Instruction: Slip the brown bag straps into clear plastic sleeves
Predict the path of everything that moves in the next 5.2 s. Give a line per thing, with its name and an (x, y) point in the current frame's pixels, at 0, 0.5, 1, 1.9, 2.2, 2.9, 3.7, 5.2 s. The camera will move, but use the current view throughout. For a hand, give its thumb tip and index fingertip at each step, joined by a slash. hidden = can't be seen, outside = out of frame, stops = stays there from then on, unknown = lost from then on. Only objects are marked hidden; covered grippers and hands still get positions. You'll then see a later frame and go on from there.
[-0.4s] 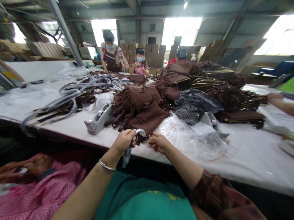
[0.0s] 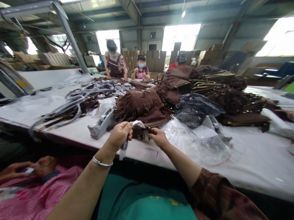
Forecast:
long clear plastic sleeve: (125, 142) (120, 163) (143, 150) (142, 151) (141, 152) hidden hidden hidden
small clear plastic sleeve: hidden hidden hidden hidden hidden (162, 156) (158, 158) (161, 167)
left hand: (134, 124)/(131, 130) (144, 154)/(145, 155) (159, 153)/(159, 155) (159, 151)/(159, 155) (159, 151)/(159, 156) (156, 152)/(158, 153) (158, 157)/(158, 161) (158, 153)/(156, 159)
right hand: (148, 136)/(147, 132) (154, 154)/(154, 155) (158, 165)/(156, 161) (183, 148)/(181, 138) (192, 145)/(189, 147) (164, 153)/(165, 157) (159, 155)/(158, 156) (158, 158)/(157, 160)

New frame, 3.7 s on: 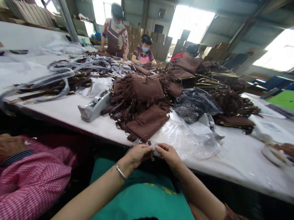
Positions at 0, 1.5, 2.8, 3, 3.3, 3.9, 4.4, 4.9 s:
small clear plastic sleeve: (154, 148) (156, 157) (152, 149) (152, 150) (154, 146) (153, 148) (153, 148) (150, 149)
left hand: (155, 147)/(154, 151) (155, 144)/(152, 149) (153, 146)/(154, 149) (151, 146)/(152, 150) (147, 143)/(146, 145) (147, 143)/(145, 145) (148, 142)/(144, 145) (148, 146)/(147, 150)
right hand: (156, 146)/(153, 146) (154, 148)/(152, 150) (146, 142)/(148, 144) (147, 142)/(149, 145) (149, 141)/(150, 143) (147, 142)/(148, 144) stops

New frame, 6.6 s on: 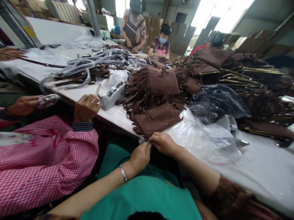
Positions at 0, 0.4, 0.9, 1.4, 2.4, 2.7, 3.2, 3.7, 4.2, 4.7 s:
piece of clear tape: hidden hidden hidden (243, 141) (231, 139) (157, 144) hidden hidden hidden hidden
right hand: (153, 143)/(149, 143) (154, 139)/(152, 140) (250, 129)/(247, 130) (243, 136)/(245, 137) (233, 145)/(232, 144) (159, 145)/(160, 149) (151, 142)/(154, 148) (152, 143)/(154, 147) (154, 146)/(152, 146) (152, 148)/(151, 148)

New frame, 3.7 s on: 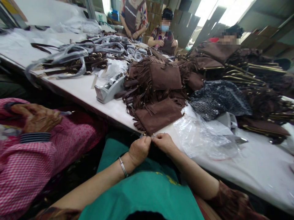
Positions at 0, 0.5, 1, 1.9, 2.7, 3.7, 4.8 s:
brown fringed bag: (158, 116) (158, 116) (158, 116) (158, 116) (158, 116) (159, 116) (163, 57)
small clear plastic sleeve: (151, 137) (152, 139) (151, 142) (152, 149) (155, 143) (157, 150) hidden
left hand: (148, 142)/(148, 144) (150, 140)/(150, 147) (151, 144)/(152, 146) (153, 142)/(153, 145) (153, 150)/(155, 143) (148, 122)/(148, 125) outside/(182, 5)

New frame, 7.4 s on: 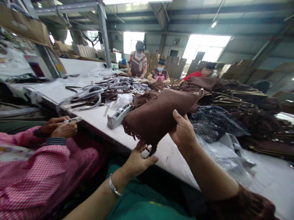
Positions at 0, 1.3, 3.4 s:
brown fringed bag: (158, 115) (145, 121) hidden
right hand: (174, 110)/(176, 103) (156, 178)/(155, 183) (213, 123)/(210, 121)

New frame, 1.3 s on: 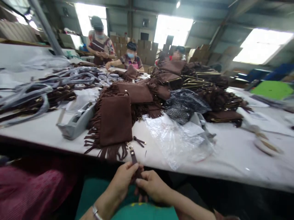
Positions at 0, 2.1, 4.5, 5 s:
long clear plastic sleeve: hidden hidden (166, 146) (150, 201)
right hand: (134, 181)/(134, 187) (184, 106)/(182, 105) (163, 121)/(162, 118) (140, 168)/(139, 152)

